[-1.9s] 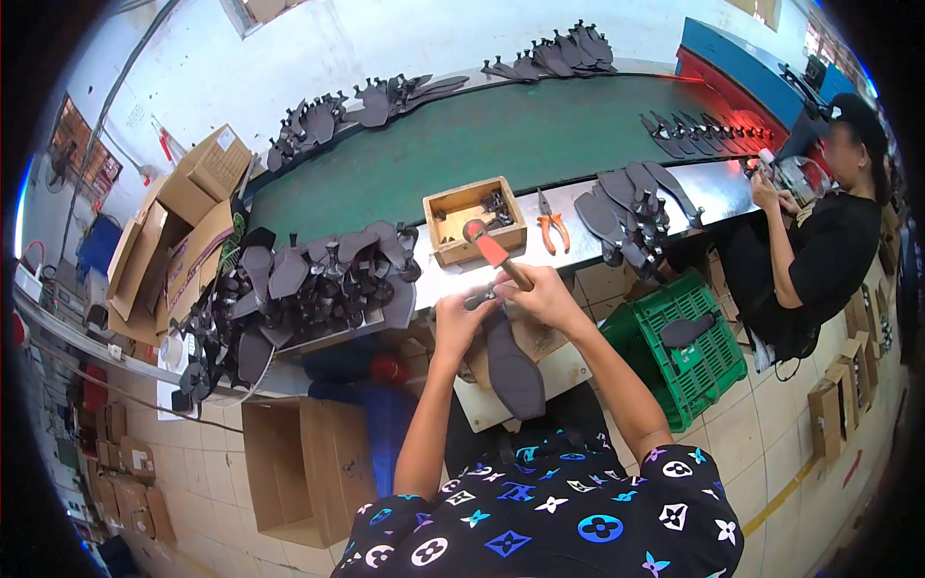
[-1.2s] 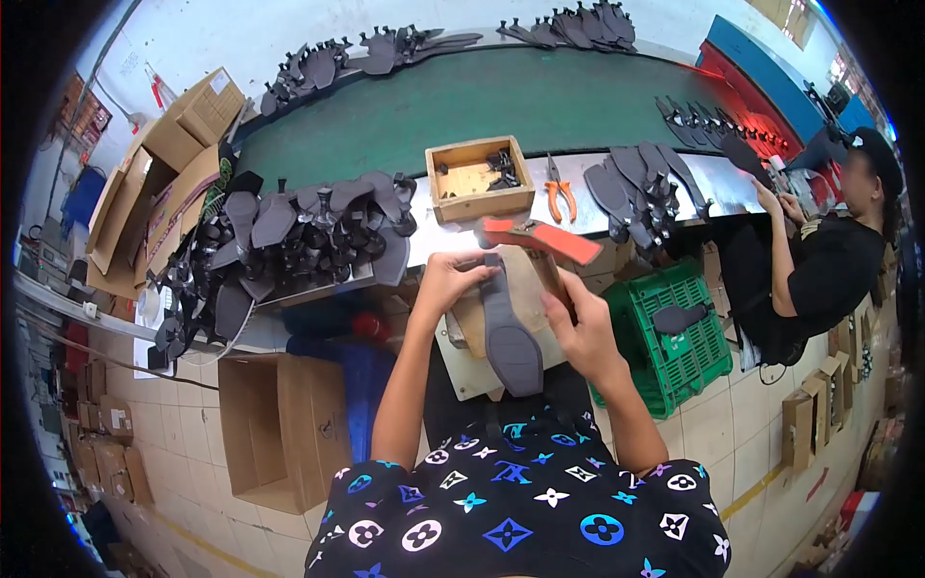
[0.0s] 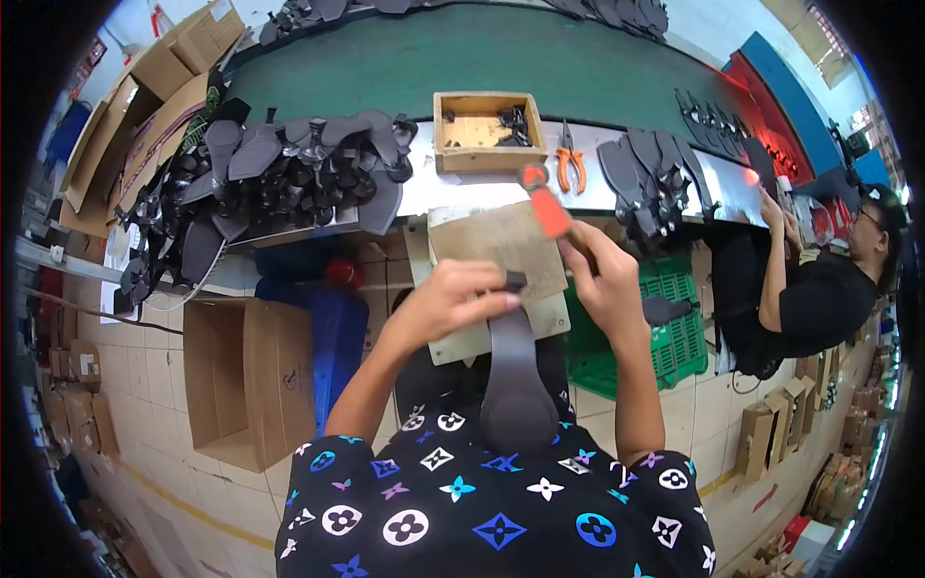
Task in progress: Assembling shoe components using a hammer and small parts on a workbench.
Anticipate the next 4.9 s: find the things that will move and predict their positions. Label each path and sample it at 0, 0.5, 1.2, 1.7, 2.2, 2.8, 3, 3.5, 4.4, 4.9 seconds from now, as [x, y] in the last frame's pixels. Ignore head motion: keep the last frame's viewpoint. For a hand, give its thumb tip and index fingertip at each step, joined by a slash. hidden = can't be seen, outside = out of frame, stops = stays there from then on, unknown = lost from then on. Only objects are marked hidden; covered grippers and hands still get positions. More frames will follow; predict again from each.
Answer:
red-headed hammer with wooden handle: [559, 225] [521, 269] [521, 269] [521, 269] [521, 269] [521, 269] [521, 269] [618, 332] [648, 288] [642, 219]
dark high-heel shoe sole: [515, 373] [534, 413] [499, 337] hidden hidden hidden hidden hidden hidden hidden
dark high-heel shoe sole: hidden hidden hidden hidden [670, 161] [564, 192] [527, 202] [504, 287] [511, 300] [511, 300]
small black heel tip: [515, 279] [555, 344] [453, 244] hidden hidden hidden hidden hidden hidden hidden
left hand: [512, 301]/[497, 296] [552, 365]/[564, 385] [459, 258]/[461, 263] [175, 174]/[165, 171] [218, 179]/[201, 170] [472, 240]/[460, 206] [477, 223]/[475, 206] [466, 247]/[447, 221] [514, 136]/[511, 130] [550, 215]/[555, 206]
right hand: [567, 248]/[574, 225] [580, 331]/[527, 343] [585, 311]/[554, 287] [648, 287]/[634, 278] [688, 142]/[689, 153] [522, 242]/[496, 233] [519, 244]/[508, 230] [596, 345]/[596, 359] [620, 290]/[611, 298] [603, 234]/[587, 214]

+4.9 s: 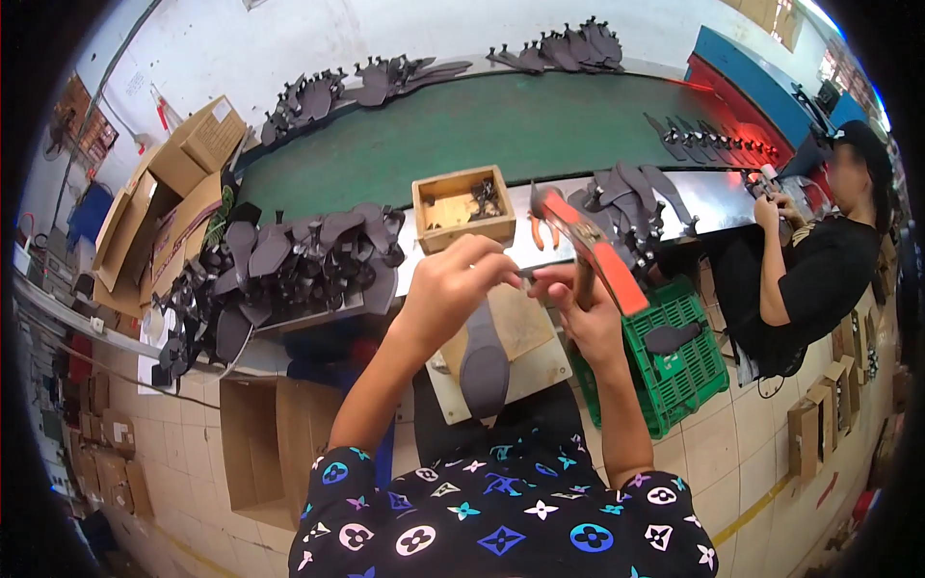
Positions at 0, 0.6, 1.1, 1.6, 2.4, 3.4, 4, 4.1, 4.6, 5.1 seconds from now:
red-headed hammer with wooden handle: [585, 263] [489, 253] [469, 281] [502, 301] [509, 302] [509, 345] stops
dark high-heel shoe sole: [484, 361] [483, 355] [485, 359] [487, 361] [489, 360] [504, 532] [452, 424] [351, 303] hidden hidden
small black heel tip: [525, 277] [476, 281] [477, 284] [478, 286] [478, 294] [546, 476] [425, 339] hidden hidden hidden
left hand: [506, 279]/[505, 271] [478, 295]/[470, 275] [477, 297]/[466, 289] [471, 298]/[475, 281] [479, 306]/[470, 277] [526, 495]/[544, 501] [423, 365]/[418, 364] [285, 285]/[287, 291] [166, 276]/[161, 274] [309, 227]/[281, 186]
right hand: [552, 285]/[542, 270] [485, 278]/[487, 270] [488, 292]/[488, 278] [510, 324]/[518, 318] [524, 314]/[527, 297] [545, 494]/[533, 457] [516, 396]/[494, 326] [540, 341]/[533, 296] [630, 278]/[632, 278] [601, 155]/[593, 159]

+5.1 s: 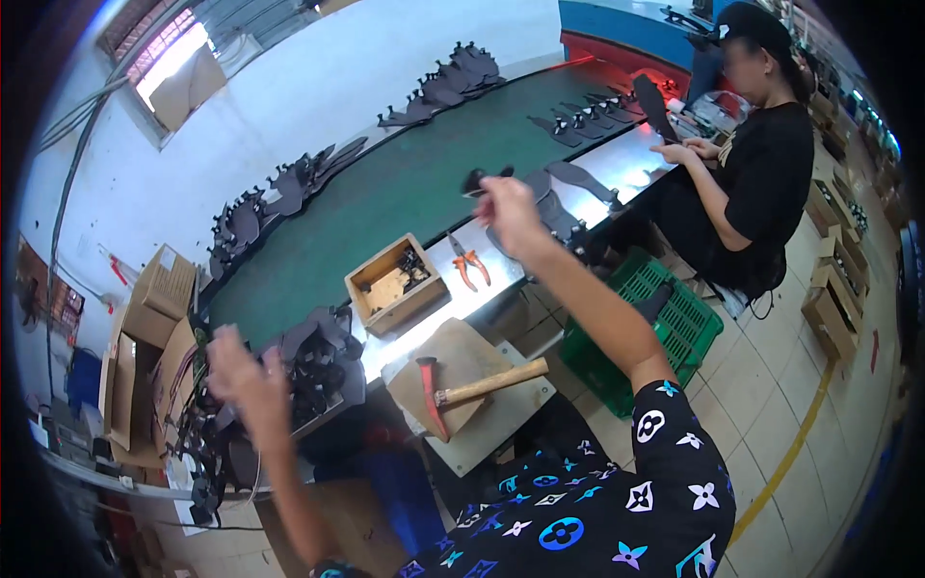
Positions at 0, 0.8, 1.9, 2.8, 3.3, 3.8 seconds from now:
red-headed hammer with wooden handle: [471, 390] [493, 390] [585, 326] [506, 308] [449, 293] [432, 298]
dark high-heel shoe sole: [491, 188] [438, 393] [429, 388] [429, 388] [445, 395] [467, 405]
small black heel tip: hidden hidden [392, 288] [445, 385] [428, 354] [430, 349]
left hand: [266, 354]/[229, 329] [413, 361]/[410, 359] [386, 283]/[383, 284] [445, 398]/[423, 384] [415, 346]/[397, 330] [438, 359]/[429, 345]
right hand: [484, 181]/[480, 188] [511, 405]/[511, 384] [563, 358]/[555, 343] [457, 390]/[453, 377] [435, 349]/[437, 345] [433, 341]/[443, 337]

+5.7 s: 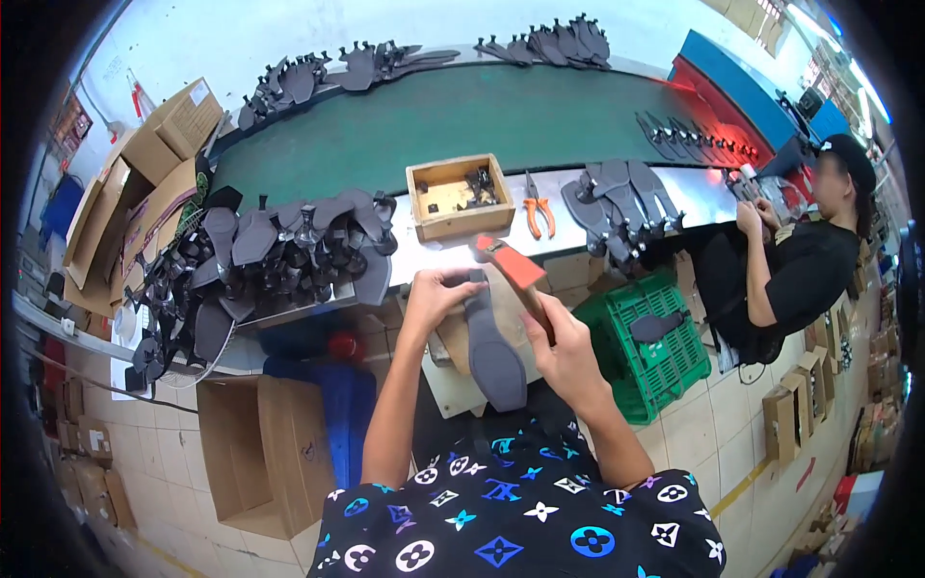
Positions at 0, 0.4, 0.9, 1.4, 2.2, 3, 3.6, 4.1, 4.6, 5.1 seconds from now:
red-headed hammer with wooden handle: [522, 282] [609, 317] [529, 293] [478, 313] [493, 324] [493, 324] [493, 324] [493, 324] [493, 324] [584, 349]
dark high-heel shoe sole: [491, 347] [492, 345] [490, 350] [515, 450] [521, 533] [92, 240] hidden hidden hidden hidden
dark high-heel shoe sole: hidden hidden hidden hidden hidden hidden [659, 186] [651, 181] [479, 381] [472, 337]
small black heel tip: [476, 276] [477, 277] [493, 317] [518, 384] [586, 490] hidden hidden hidden hidden hidden
left hand: [477, 290]/[478, 275] [484, 303]/[448, 243] [475, 305]/[467, 279] [519, 413]/[531, 419] [561, 504]/[549, 509] [93, 225]/[93, 244] [149, 278]/[140, 268] [219, 290]/[207, 264] [467, 346]/[455, 324] [457, 319]/[428, 287]
right hand: [525, 319]/[531, 298] [552, 333]/[562, 310] [533, 327]/[534, 311] [508, 328]/[505, 313] [586, 496]/[579, 466] [585, 296]/[585, 287] [680, 225]/[675, 244] [653, 195]/[653, 200] [535, 396]/[507, 368] [573, 379]/[578, 377]

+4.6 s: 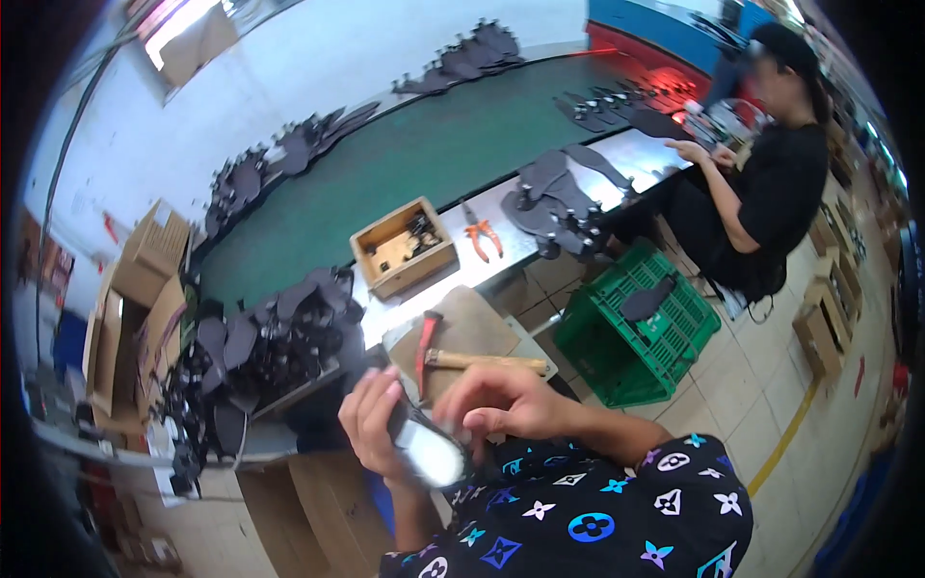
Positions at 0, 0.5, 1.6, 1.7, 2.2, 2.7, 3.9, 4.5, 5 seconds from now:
red-headed hammer with wooden handle: [465, 361] [571, 351] [505, 291] [503, 285] [428, 309] [430, 322] [478, 332] [489, 284] [475, 352]
dark high-heel shoe sole: [412, 431] [447, 378] [431, 379] [431, 379] [455, 393] [457, 399] [458, 393] [447, 399] [480, 465]
small black heel tip: hidden hidden [453, 327] [453, 324] [426, 329] hidden [434, 330] [432, 339] [475, 407]
left hand: [411, 398]/[390, 384] [433, 363]/[398, 343] [455, 353]/[440, 343] [435, 339]/[417, 327] [436, 333]/[424, 320] [436, 339]/[427, 327] [452, 352]/[387, 313] [436, 351]/[429, 340] [480, 430]/[498, 430]
right hand: [473, 431]/[450, 409] [569, 383]/[574, 379] [464, 331]/[458, 318] [465, 328]/[463, 318] [439, 323]/[431, 311] [446, 330]/[434, 313] [478, 349]/[473, 330] [480, 313]/[473, 293] [473, 388]/[454, 383]

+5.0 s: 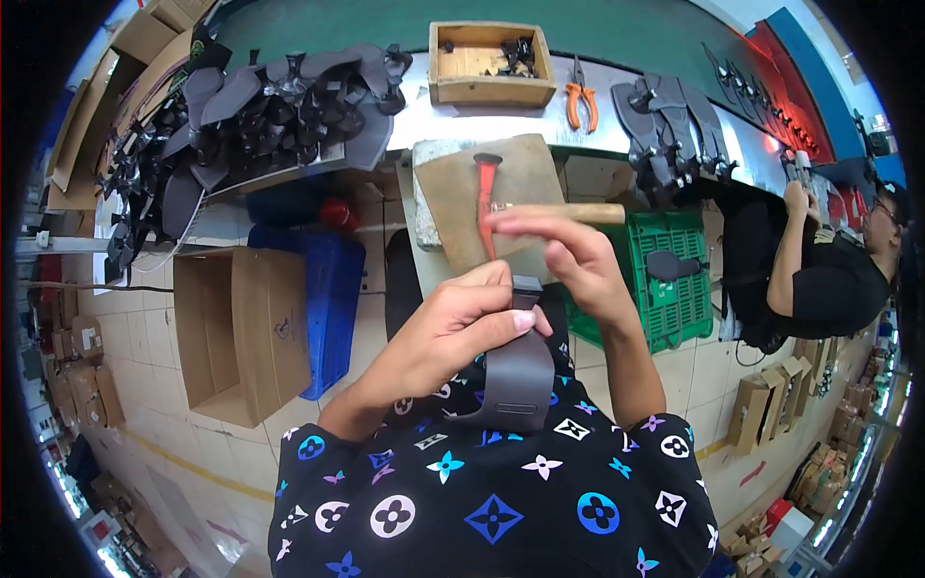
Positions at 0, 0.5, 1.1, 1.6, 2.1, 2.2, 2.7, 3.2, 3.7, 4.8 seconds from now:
red-headed hammer with wooden handle: [529, 212] [529, 212] [529, 212] [529, 212] [529, 212] [529, 212] [529, 212] [529, 212] [593, 277] [664, 216]
dark high-heel shoe sole: hidden hidden hidden hidden hidden hidden [716, 121] [523, 177] [488, 226] [551, 260]
left hand: [524, 320]/[535, 326] [528, 310]/[546, 309] unknown
right hand: [538, 261]/[502, 238] [519, 300]/[491, 293] [595, 179]/[566, 163] [652, 182]/[641, 177] [685, 125]/[688, 128] [689, 125]/[688, 123] [723, 138]/[728, 143] [545, 217]/[565, 161] [577, 305]/[582, 322] [601, 224]/[601, 187]

